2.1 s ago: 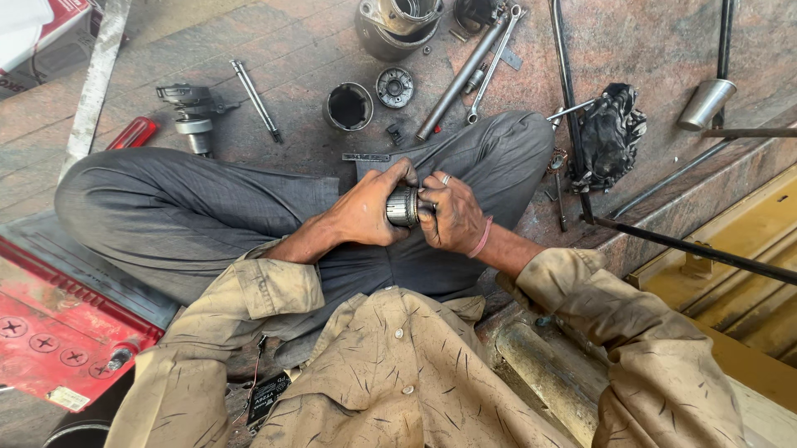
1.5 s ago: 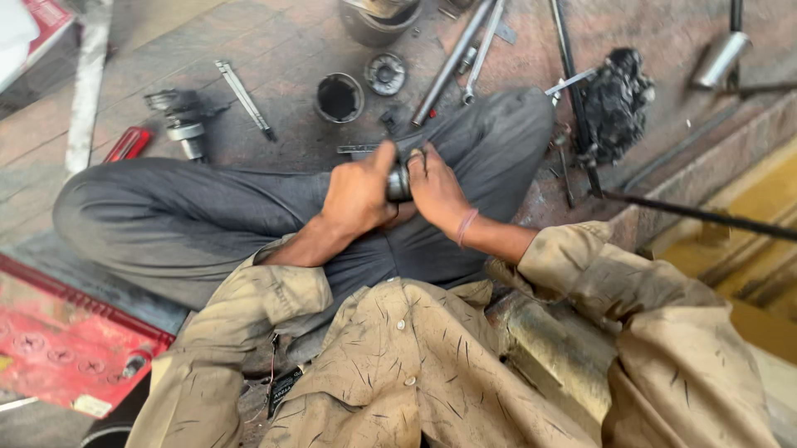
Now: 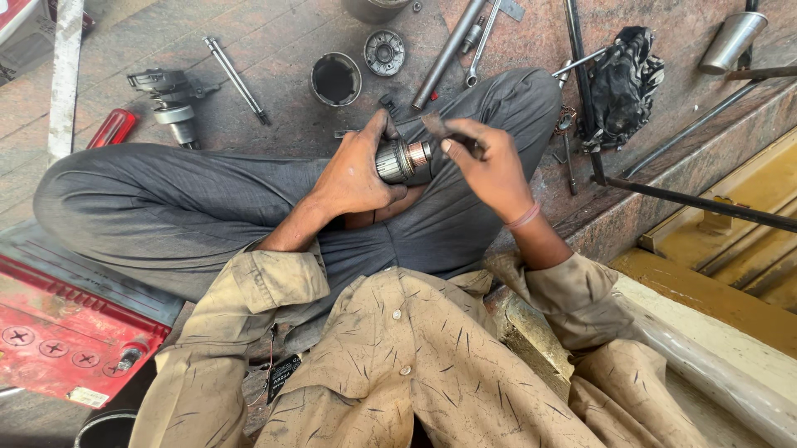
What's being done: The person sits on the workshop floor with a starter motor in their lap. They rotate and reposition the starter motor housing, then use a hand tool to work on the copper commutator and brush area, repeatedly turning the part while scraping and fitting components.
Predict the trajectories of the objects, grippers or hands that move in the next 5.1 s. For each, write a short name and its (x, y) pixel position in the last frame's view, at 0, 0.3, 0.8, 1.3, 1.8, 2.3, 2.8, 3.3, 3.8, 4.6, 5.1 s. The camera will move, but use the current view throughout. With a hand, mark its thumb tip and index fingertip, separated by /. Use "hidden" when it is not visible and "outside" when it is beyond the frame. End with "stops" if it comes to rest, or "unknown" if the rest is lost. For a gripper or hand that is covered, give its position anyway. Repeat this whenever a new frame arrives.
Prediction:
cylindrical starter motor armature with copper commutator: (396, 163) (398, 169) (398, 168) (403, 192) (404, 169) (406, 184) (404, 191) (410, 193) (404, 188) (396, 183) (401, 166)
small dark strip of sandpaper: (437, 128) (442, 148) (455, 152) (446, 160) (438, 168) (431, 175) (429, 191) (436, 184) (429, 188) (421, 175) hidden
left hand: (403, 189)/(390, 137) (409, 193)/(398, 139) (416, 196)/(405, 147) (400, 229)/(423, 185) (415, 189)/(389, 143) (411, 215)/(410, 171) (408, 224)/(416, 171) (400, 217)/(405, 160) (409, 223)/(418, 181) (396, 224)/(407, 195) (391, 179)/(392, 142)
right hand: (444, 144)/(441, 128) (449, 150)/(442, 134) (429, 190)/(424, 172) (418, 207)/(425, 184) (419, 159)/(410, 133) (420, 179)/(420, 164) (421, 196)/(424, 179) (431, 187)/(434, 176) (421, 197)/(428, 174) (414, 187)/(424, 169) (421, 160)/(419, 141)

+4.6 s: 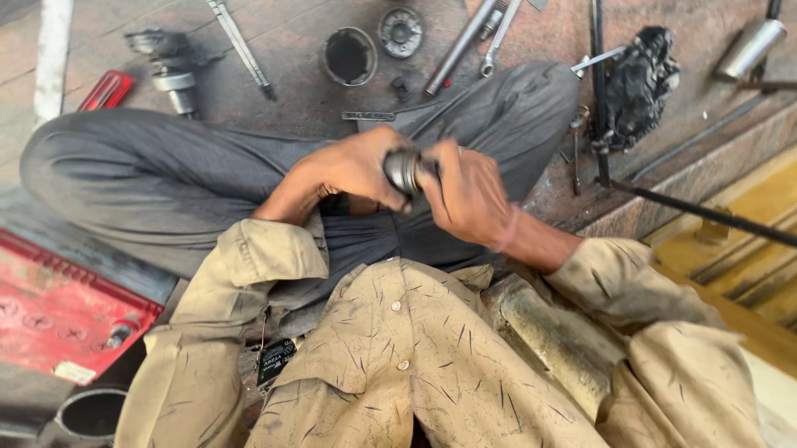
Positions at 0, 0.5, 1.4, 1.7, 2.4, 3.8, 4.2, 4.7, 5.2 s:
cylindrical starter motor armature with copper commutator: (401, 171) (407, 153) (403, 151) (405, 154) (415, 174) (415, 164) (415, 153) (426, 166) (414, 150)
small dark strip of sandpaper: (427, 164) hidden hidden (428, 141) (441, 169) hidden (441, 149) (450, 166) hidden
left hand: (400, 212)/(412, 184) (396, 166)/(400, 127) (396, 168)/(392, 122) (423, 172)/(396, 140) (414, 192)/(416, 156) (409, 187)/(402, 143) (426, 174)/(421, 143) (430, 190)/(431, 150) (406, 161)/(403, 126)
right hand: (420, 175)/(431, 157) (428, 148)/(428, 129) (420, 130)/(414, 130) (429, 143)/(426, 136) (436, 173)/(439, 153) (430, 150)/(429, 156) (431, 154)/(437, 133) (438, 170)/(448, 152) (430, 112)/(440, 99)

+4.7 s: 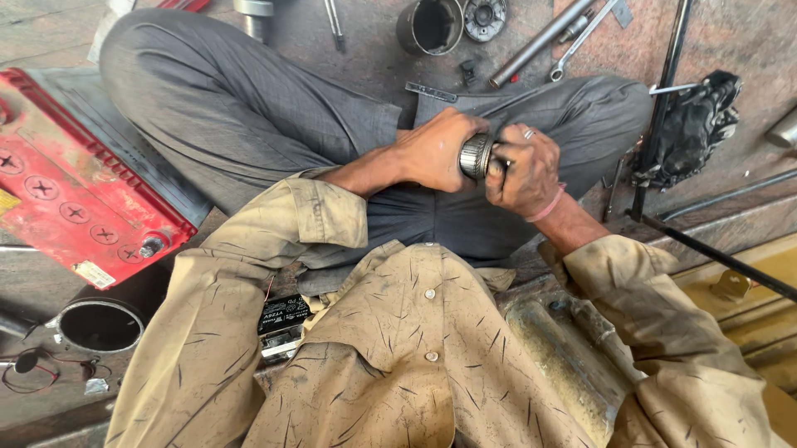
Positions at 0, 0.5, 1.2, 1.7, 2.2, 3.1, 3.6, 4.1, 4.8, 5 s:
cylindrical starter motor armature with copper commutator: (474, 156) (465, 138) (465, 136) (463, 136) (462, 120) (453, 111) (463, 129) (457, 124) (456, 131) (455, 131)
small dark strip of sandpaper: (499, 161) hidden hidden hidden hidden hidden (484, 131) (480, 132) (475, 133) (475, 126)
left hand: (471, 181)/(483, 140) (453, 147)/(460, 110) (451, 142)/(460, 110) (460, 158)/(453, 132) (436, 133)/(454, 97) (438, 115)/(442, 93) (460, 147)/(462, 118) (434, 131)/(446, 100) (449, 142)/(450, 127) (442, 138)/(442, 116)
right hand: (486, 162)/(501, 147) (491, 102)/(503, 92) (491, 103)/(511, 77) (467, 119)/(476, 107) (483, 77)/(474, 87) (475, 75)/(481, 73) (472, 137)/(483, 113) (471, 113)/(480, 100) (470, 141)/(477, 120) (467, 126)/(475, 114)

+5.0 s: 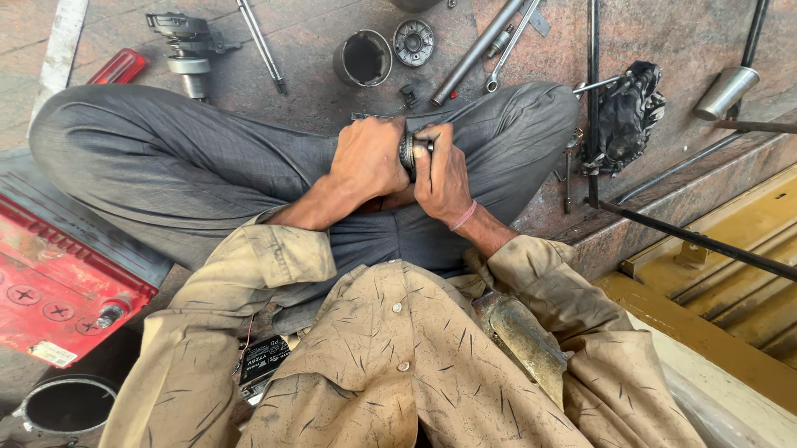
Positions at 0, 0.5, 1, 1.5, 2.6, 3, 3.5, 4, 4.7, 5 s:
small dark strip of sandpaper: (425, 144) (427, 138) (426, 150) (425, 161) (437, 150) (436, 147) (436, 143) (431, 145) (431, 173) (435, 173)
left hand: (396, 160)/(393, 140) (396, 156)/(394, 133) (389, 154)/(395, 123) (394, 192)/(396, 164) (425, 175)/(419, 146) (395, 158)/(400, 123) (409, 163)/(402, 134) (403, 146)/(401, 123) (421, 182)/(408, 155) (415, 183)/(399, 148)
right hand: (416, 145)/(423, 134) (420, 142)/(426, 130) (419, 127)/(416, 137) (425, 175)/(424, 150) (433, 156)/(437, 133) (422, 125)/(427, 103) (426, 144)/(433, 131) (425, 151)/(429, 130) (422, 177)/(431, 159) (430, 158)/(440, 146)

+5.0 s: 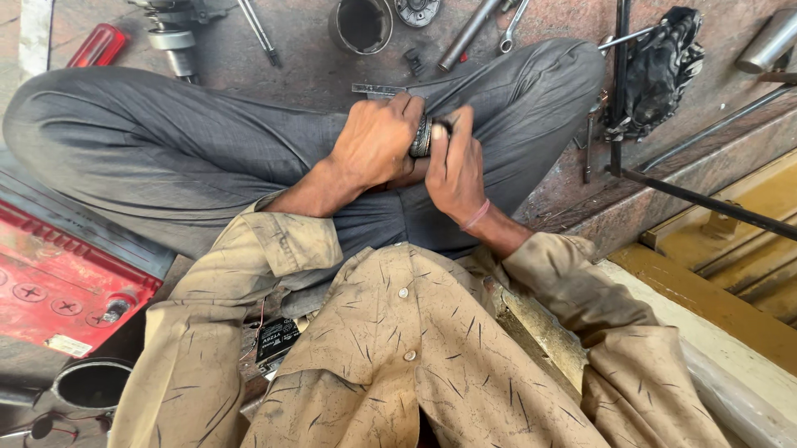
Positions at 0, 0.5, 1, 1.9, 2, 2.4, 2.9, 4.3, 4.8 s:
cylindrical starter motor armature with copper commutator: (421, 137) (422, 145) (421, 132) (422, 129) (424, 131) (427, 133) (419, 133) (394, 127) (390, 128)
small dark strip of sandpaper: (443, 147) (449, 147) (448, 142) (447, 131) (448, 136) hidden hidden hidden hidden
left hand: (423, 157)/(405, 120) (416, 183)/(423, 151) (410, 134)/(412, 105) (435, 152)/(417, 108) (441, 151)/(422, 111) (432, 161)/(421, 102) (426, 160)/(414, 100) (403, 160)/(407, 131) (387, 159)/(395, 151)
right hand: (439, 130)/(449, 116) (446, 159)/(449, 133) (444, 116)/(437, 121) (444, 138)/(452, 114) (443, 147)/(449, 123) (451, 125)/(443, 123) (439, 113)/(445, 105) (416, 137)/(420, 109) (408, 138)/(411, 119)

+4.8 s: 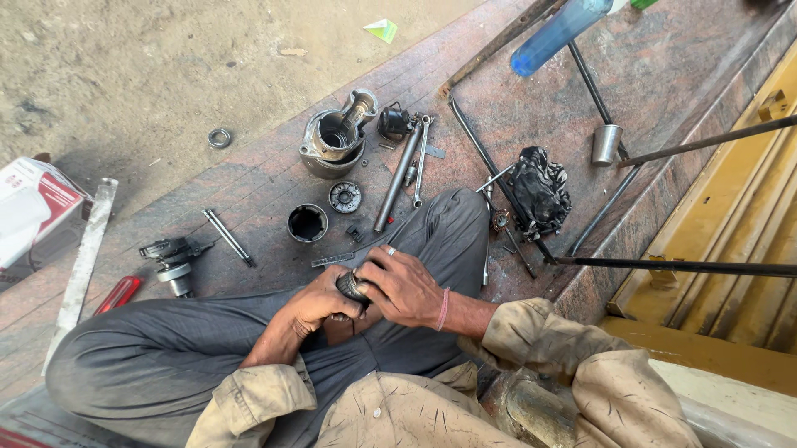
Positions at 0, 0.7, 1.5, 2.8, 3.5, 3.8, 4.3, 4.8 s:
cylindrical starter motor armature with copper commutator: (350, 286) (350, 294) (340, 297) (353, 289) (343, 266) (343, 258) (347, 276) (331, 252)
left hand: (357, 312)/(362, 303) (358, 320)/(359, 304) (342, 328)/(354, 313) (359, 319)/(369, 298) (339, 273)/(334, 257) (356, 267)/(349, 248) (361, 301)/(363, 278) (338, 255)/(326, 246)
right hand: (364, 290)/(362, 275) (358, 297)/(356, 277) (366, 306)/(348, 293) (376, 299)/(358, 286) (345, 242)/(356, 232) (354, 258)/(353, 244) (361, 281)/(353, 263) (336, 242)/(344, 230)

